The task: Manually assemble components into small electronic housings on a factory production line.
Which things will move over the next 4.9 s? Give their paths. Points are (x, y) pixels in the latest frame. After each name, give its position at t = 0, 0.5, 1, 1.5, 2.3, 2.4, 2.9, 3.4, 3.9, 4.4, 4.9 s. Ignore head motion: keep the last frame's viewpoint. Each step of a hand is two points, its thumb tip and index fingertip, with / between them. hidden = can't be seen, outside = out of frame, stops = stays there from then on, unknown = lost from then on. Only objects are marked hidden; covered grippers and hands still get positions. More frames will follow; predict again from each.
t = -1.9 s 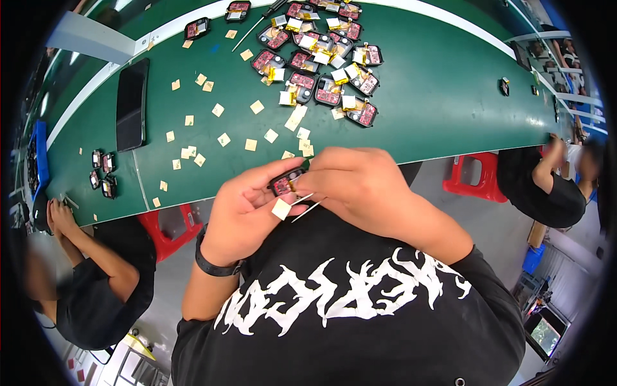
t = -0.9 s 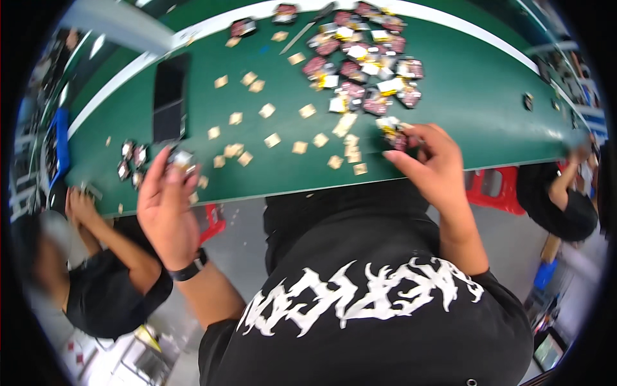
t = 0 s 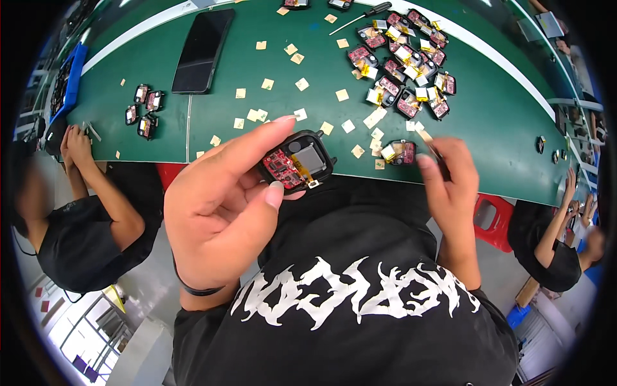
black watch housing with red circuit board: (297, 162) (328, 175) (346, 186) (348, 192) (339, 198) (341, 200) (337, 198) (336, 197) (328, 198) (321, 197) (317, 195)
metal tweezers: (432, 152) (423, 208) (382, 208) (378, 211) (364, 223) (366, 226) (371, 223) (371, 222) (354, 214) (345, 210) (343, 209)
left hand: (271, 190)/(274, 117) (299, 198)/(313, 131) (309, 210)/(336, 150) (313, 212)/(342, 160) (318, 210)/(322, 148) (317, 211)/(320, 148) (313, 204)/(317, 145) (313, 200)/(323, 144) (296, 201)/(323, 157) (288, 198)/(319, 163) (288, 200)/(315, 157)
right hand: (417, 161)/(431, 147) (398, 232)/(432, 188) (402, 198)/(412, 188) (404, 207)/(407, 191) (394, 221)/(391, 205) (390, 222)/(386, 204) (384, 219)/(389, 198) (391, 217)/(388, 199) (374, 221)/(373, 201) (366, 219)/(362, 199) (361, 218)/(363, 199)

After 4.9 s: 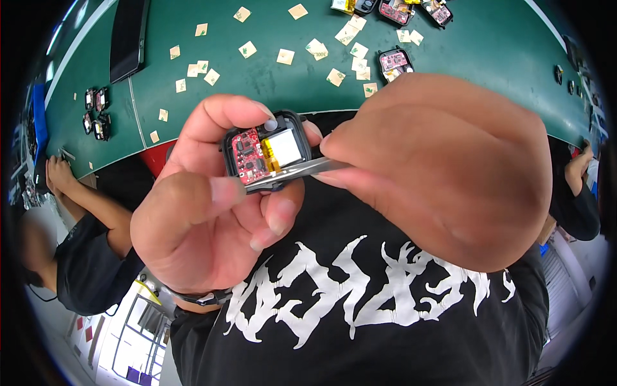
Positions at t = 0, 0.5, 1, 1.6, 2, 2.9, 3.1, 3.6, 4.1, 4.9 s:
black watch housing with red circuit board: (267, 152) (270, 143) (281, 138) (287, 149) (286, 157) (301, 166) (303, 171) (301, 177) (292, 190) (264, 197)
metal tweezers: (310, 168) (308, 157) (363, 149) (333, 173) (327, 183) (346, 194) (349, 199) (349, 207) (340, 221) (323, 230)
left hand: (219, 174)/(255, 96) (223, 163)/(266, 86) (219, 175)/(273, 103) (222, 189)/(277, 110) (226, 198)/(271, 117) (257, 223)/(287, 128) (263, 236)/(289, 131) (277, 243)/(282, 145) (273, 234)/(274, 160) (256, 248)/(250, 145)
right hand: (346, 175)/(338, 147) (349, 167)/(336, 136) (429, 172)/(436, 134) (372, 165)/(368, 137) (368, 177)/(359, 146) (388, 186)/(380, 155) (392, 188)/(383, 159) (390, 195)/(377, 167) (388, 217)/(368, 180) (352, 206)/(336, 178)

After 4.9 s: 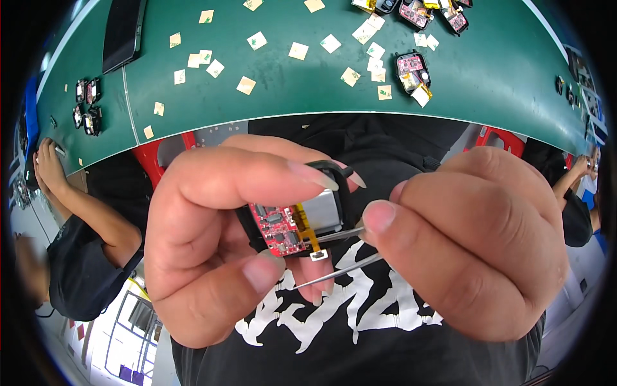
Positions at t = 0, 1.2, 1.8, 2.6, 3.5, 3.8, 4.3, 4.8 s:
black watch housing with red circuit board: (295, 214) (304, 200) (312, 203) (308, 208) (303, 211) (297, 218) (304, 210) (309, 206)
metal tweezers: (357, 248) (349, 232) (354, 231) (351, 242) (348, 255) (342, 259) (442, 301) (410, 279)
left hand: (285, 270)/(277, 153) (283, 255)/(288, 168) (296, 250)/(297, 170) (304, 263)/(297, 180) (300, 289)/(297, 175) (298, 289)/(301, 190) (286, 250)/(280, 170) (293, 250)/(293, 167)
right hand: (381, 220)/(379, 197) (387, 226)/(375, 196) (385, 231)/(376, 198) (378, 248)/(370, 215) (378, 245)/(372, 204) (370, 245)/(372, 206) (369, 262)/(379, 219) (362, 231)/(333, 215)

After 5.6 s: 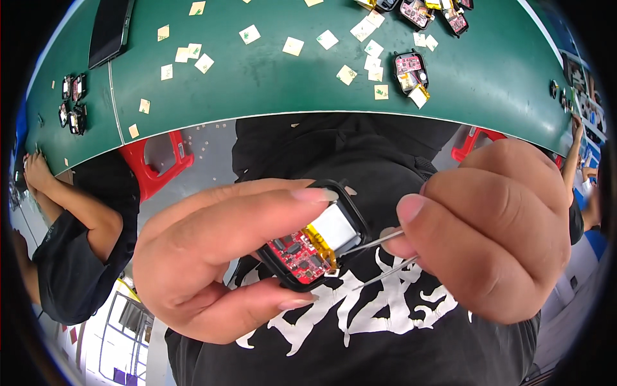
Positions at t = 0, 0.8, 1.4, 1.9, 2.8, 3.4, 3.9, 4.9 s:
black watch housing with red circuit board: (312, 236) (315, 237) (317, 250) (320, 253) (318, 250) (317, 251) (310, 237) (179, 187)
metal tweezers: (395, 251) (366, 264) (360, 277) (357, 282) (358, 274) (351, 278) (339, 260) (193, 211)
left hand: (288, 297)/(294, 194) (300, 300)/(306, 198) (296, 302)/(323, 212) (299, 306)/(332, 217) (301, 306)/(326, 210) (298, 303)/(327, 218) (293, 280)/(316, 206) (175, 221)/(182, 153)
right hand: (395, 225)/(413, 201) (394, 245)/(388, 225) (391, 257)/(380, 249) (387, 253)/(378, 252) (394, 260)/(385, 248) (390, 260)/(374, 251) (373, 242)/(357, 230) (231, 209)/(187, 186)

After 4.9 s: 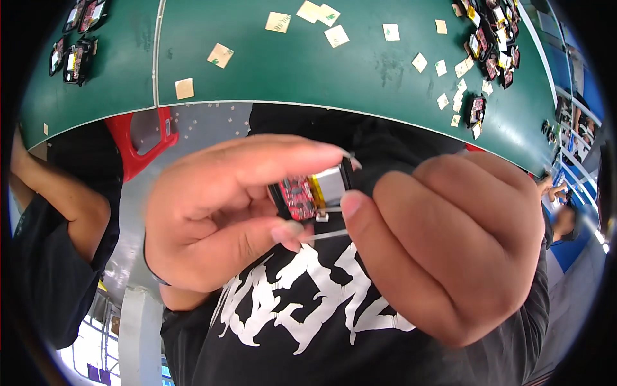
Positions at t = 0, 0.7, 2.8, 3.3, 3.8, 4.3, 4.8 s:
black watch housing with red circuit board: (310, 189) (290, 169) (442, 172) (428, 167) (416, 172) (410, 172) (411, 172)
metal tweezers: (337, 222) (382, 178) (451, 210) (441, 203) (439, 210) (432, 211) (429, 209)
left hand: (295, 236)/(316, 143) (273, 183)/(245, 117) (409, 217)/(408, 84) (394, 211)/(394, 81) (384, 212)/(383, 91) (376, 212)/(372, 90) (384, 210)/(374, 93)
right hand: (380, 217)/(366, 193) (358, 198)/(346, 124) (455, 213)/(478, 187) (450, 207)/(474, 180) (446, 213)/(465, 185) (445, 209)/(466, 184) (443, 214)/(456, 187)

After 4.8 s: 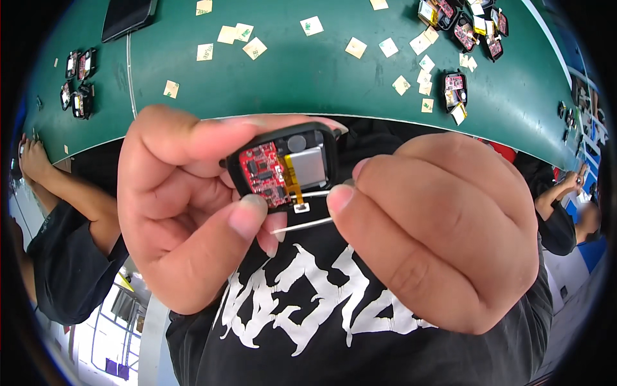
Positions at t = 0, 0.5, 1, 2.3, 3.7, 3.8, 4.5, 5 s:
black watch housing with red circuit board: (282, 168) (279, 163) (290, 166) (325, 168) (230, 135) (236, 147) (282, 183) (291, 182)
metal tweezers: (321, 207) (319, 205) (325, 204) (357, 217) (323, 158) (323, 177) (402, 204) (416, 216)
left hand: (249, 205)/(229, 101) (244, 199)/(227, 95) (263, 196)/(235, 108) (269, 177)/(313, 106) (226, 144)/(225, 84) (233, 150)/(233, 97) (217, 216)/(219, 108) (251, 208)/(238, 91)
right hand: (363, 215)/(340, 181) (358, 216)/(341, 180) (362, 212)/(351, 177) (385, 203)/(395, 191) (278, 170)/(244, 88) (285, 175)/(252, 99) (340, 219)/(293, 119) (408, 188)/(407, 154)

